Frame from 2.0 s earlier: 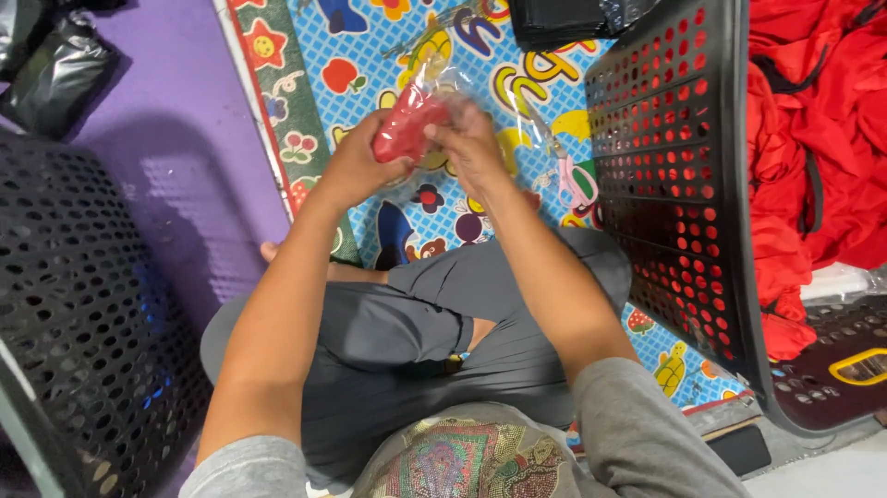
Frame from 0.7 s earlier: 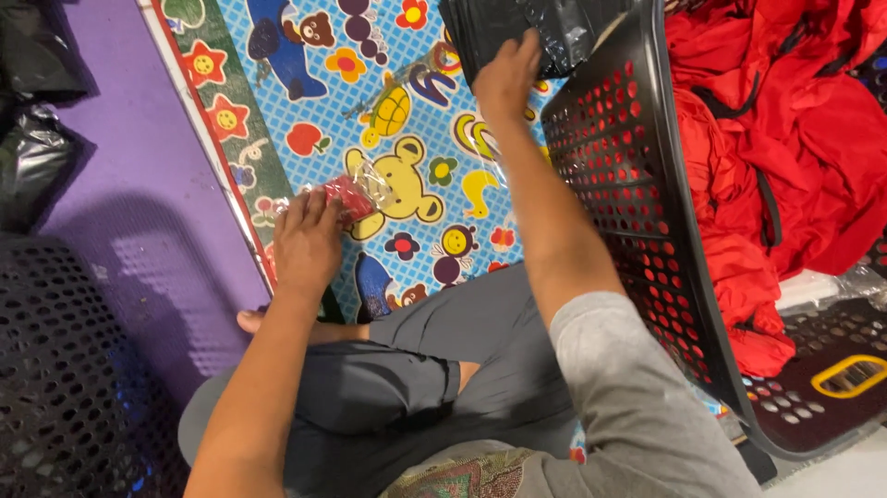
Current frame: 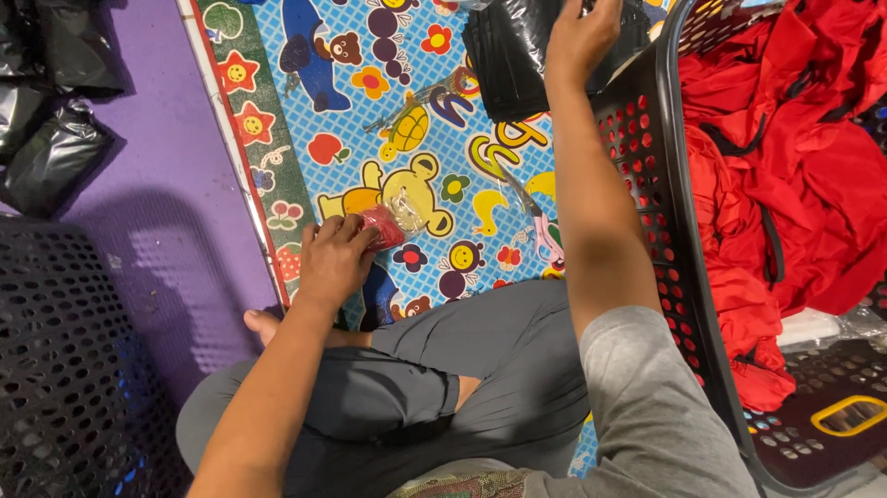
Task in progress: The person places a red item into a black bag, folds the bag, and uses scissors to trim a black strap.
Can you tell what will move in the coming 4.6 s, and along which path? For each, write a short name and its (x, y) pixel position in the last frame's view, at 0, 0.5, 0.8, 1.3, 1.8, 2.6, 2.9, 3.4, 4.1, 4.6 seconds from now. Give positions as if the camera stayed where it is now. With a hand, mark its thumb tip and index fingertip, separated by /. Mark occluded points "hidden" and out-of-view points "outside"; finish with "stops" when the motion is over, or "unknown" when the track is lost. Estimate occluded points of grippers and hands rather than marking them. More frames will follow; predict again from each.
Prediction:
red item in clear plastic wrap: (380, 227) (371, 230) (356, 239) (356, 239) (356, 239) (354, 247) (352, 253) (360, 255) (365, 254) (397, 201)
black plastic mailer bag: (547, 39) (423, 85) (303, 158) (295, 146) (242, 164) (283, 186) stops
left hand: (370, 248)/(371, 230) (372, 247)/(362, 220) (323, 197)/(307, 165) (201, 168)/(203, 167) (127, 164)/(52, 163) (278, 211)/(270, 208) (316, 233)/(319, 255) (346, 258)/(299, 237) (348, 248)/(316, 215) (354, 228)/(342, 209)
right hand: outside (471, 28)/outside (385, 97)/(390, 75) (409, 110)/(419, 68) (362, 164)/(372, 137) (362, 244)/(351, 214) (363, 253)/(361, 227) (364, 256)/(370, 229) (364, 259)/(373, 240) (402, 197)/(410, 184)

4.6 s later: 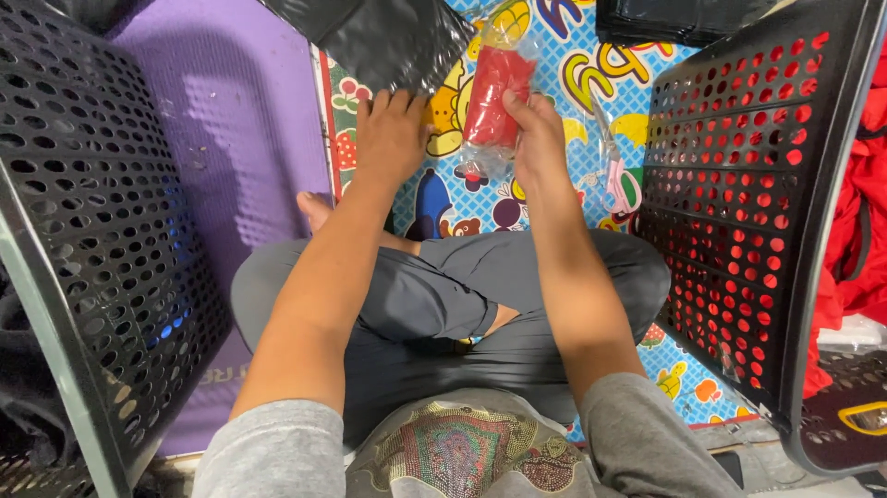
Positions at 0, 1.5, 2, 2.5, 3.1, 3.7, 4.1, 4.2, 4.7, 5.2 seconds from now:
red item in clear plastic wrap: (498, 97) (453, 121) (449, 119) (446, 116) (448, 99) (452, 92) (453, 93) (458, 90) (449, 98) (454, 97)
black plastic mailer bag: (374, 30) (382, 37) (389, 52) (370, 67) (371, 68) (380, 73) (380, 76) (385, 75) (372, 66) (381, 66)
left hand: (429, 124)/(420, 99) (413, 95)/(414, 104) (409, 124)/(378, 136) (409, 147)/(413, 155) (414, 146)/(387, 134) (415, 137)/(411, 119) (425, 119)/(427, 121) (436, 119)/(436, 121) (423, 124)/(397, 128) (413, 119)/(414, 125)
right hand: (504, 93)/(508, 83) (449, 104)/(467, 114) (444, 102)/(457, 110) (451, 98)/(471, 105) (437, 119)/(465, 109) (433, 120)/(461, 117) (437, 121)/(457, 119) (439, 120)/(456, 119) (432, 110)/(445, 116) (436, 101)/(448, 97)

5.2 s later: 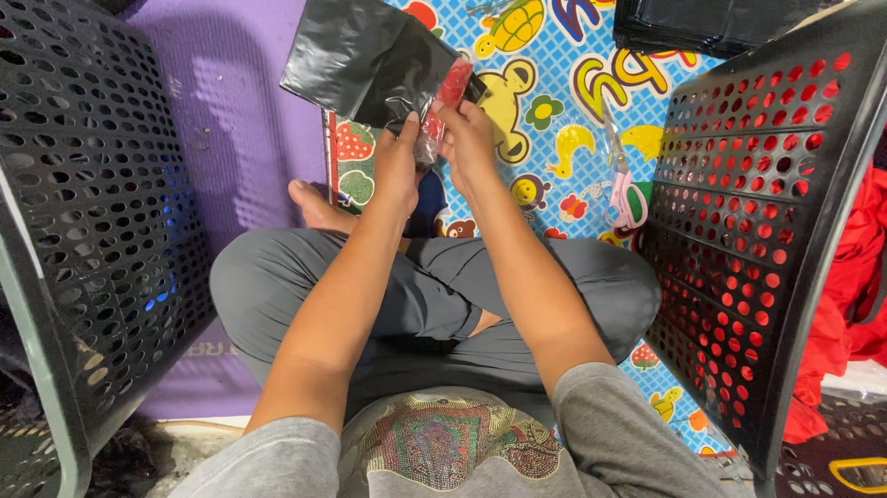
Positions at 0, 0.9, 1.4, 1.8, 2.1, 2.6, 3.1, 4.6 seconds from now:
red item in clear plastic wrap: (448, 98) (462, 94) (471, 94) (480, 92) (464, 91) (435, 97) (438, 97) (436, 132)
black plastic mailer bag: (371, 64) (402, 45) (417, 44) (426, 49) (411, 55) (370, 63) (366, 68) (412, 42)
left hand: (410, 117)/(412, 122) (420, 112)/(427, 109) (447, 143)/(440, 120) (462, 158)/(469, 155) (427, 117)/(420, 99) (416, 94)/(410, 79) (423, 101)/(423, 103) (408, 118)/(413, 123)
right hand: (430, 101)/(446, 97) (451, 92)/(465, 97) (464, 92)/(477, 100) (471, 95)/(486, 104) (450, 106)/(468, 110) (434, 118)/(449, 93) (430, 117)/(430, 110) (443, 107)/(455, 96)

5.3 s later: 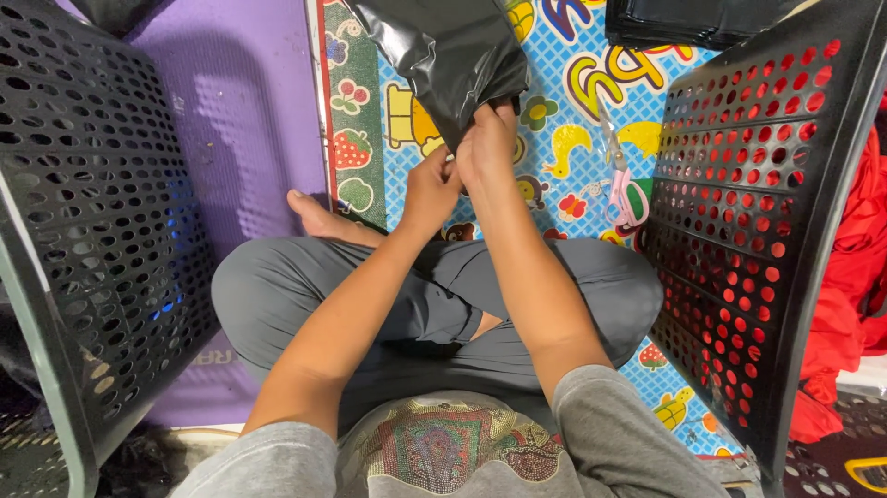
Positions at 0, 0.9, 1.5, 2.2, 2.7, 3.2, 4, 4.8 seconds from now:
black plastic mailer bag: (446, 55) (403, 64) (424, 66) (415, 64) (426, 72) (431, 71) (393, 96) (398, 98)
left hand: (458, 165)/(461, 146) (452, 111)/(423, 75) (407, 105)/(325, 77) (405, 96)/(382, 68) (431, 108)/(415, 84) (445, 108)/(433, 100) (467, 105)/(465, 113) (464, 124)/(461, 118)
right hand: (470, 95)/(483, 78) (454, 118)/(464, 127) (456, 115)/(461, 122) (453, 104)/(455, 85) (450, 109)/(450, 91) (452, 112)/(451, 97) (432, 131)/(429, 119) (441, 144)/(436, 138)

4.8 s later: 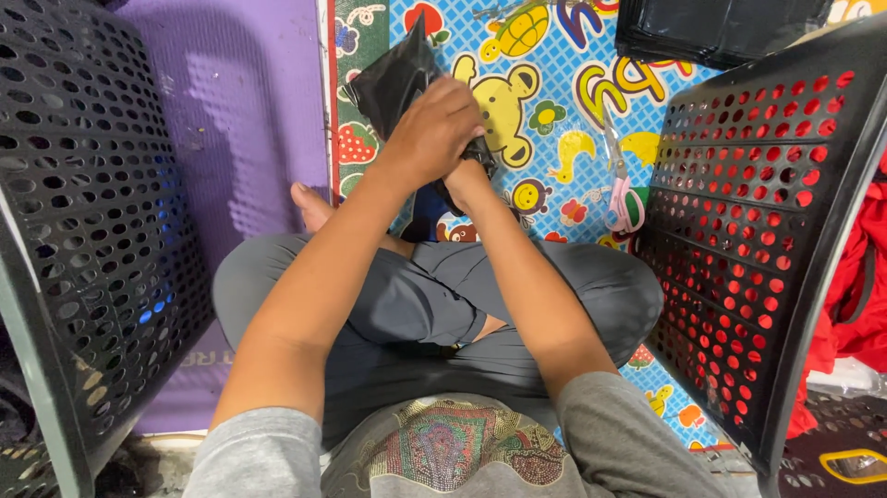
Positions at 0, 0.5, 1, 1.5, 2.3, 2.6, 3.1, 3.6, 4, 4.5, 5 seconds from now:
black plastic mailer bag: (410, 94) (432, 109) (418, 111) (428, 88) (434, 82) (432, 73) (424, 78) (415, 80) (417, 72) (411, 74) (414, 84)
left hand: (482, 126)/(480, 120) (415, 109)/(382, 65) (392, 100)/(353, 59) (381, 70)/(362, 26) (413, 91)/(376, 38) (417, 100)/(394, 51) (396, 91)/(379, 54) (379, 95)/(358, 107) (429, 142)/(408, 107) (391, 184)/(408, 109) (380, 183)/(404, 127)
right hand: (448, 143)/(441, 137) (439, 136)/(430, 134) (452, 133)/(438, 121) (479, 116)/(487, 117) (539, 111)/(543, 106) (491, 119)/(496, 103) (434, 163)/(436, 113) (430, 169)/(421, 119) (426, 174)/(423, 116) (427, 171)/(420, 119) (435, 143)/(428, 116)

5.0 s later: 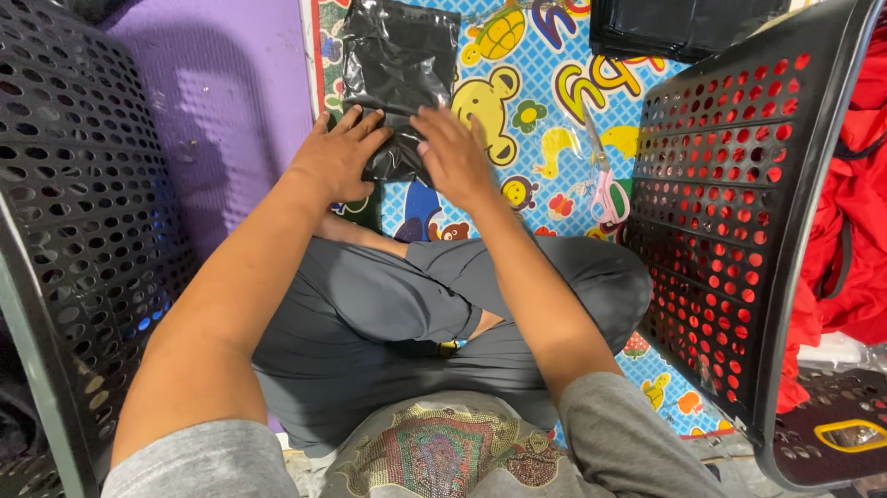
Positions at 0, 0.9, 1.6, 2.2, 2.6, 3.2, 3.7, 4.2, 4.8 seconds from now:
black plastic mailer bag: (396, 90) (403, 95) (399, 90) (405, 79) (409, 80) (408, 82) (404, 114) (397, 103) (394, 104)
left hand: (369, 187)/(389, 131) (368, 195)/(385, 142) (371, 137)/(358, 117) (380, 83)/(346, 68) (404, 138)/(401, 77) (402, 155)/(400, 77) (382, 150)/(383, 116) (374, 83)/(356, 34) (410, 119)/(398, 62)
right hand: (420, 145)/(412, 120) (408, 197)/(406, 146) (423, 144)/(431, 121) (424, 150)/(410, 101) (404, 153)/(416, 98) (397, 153)/(416, 97) (421, 153)/(425, 123) (423, 126)/(433, 91) (391, 133)/(405, 81)

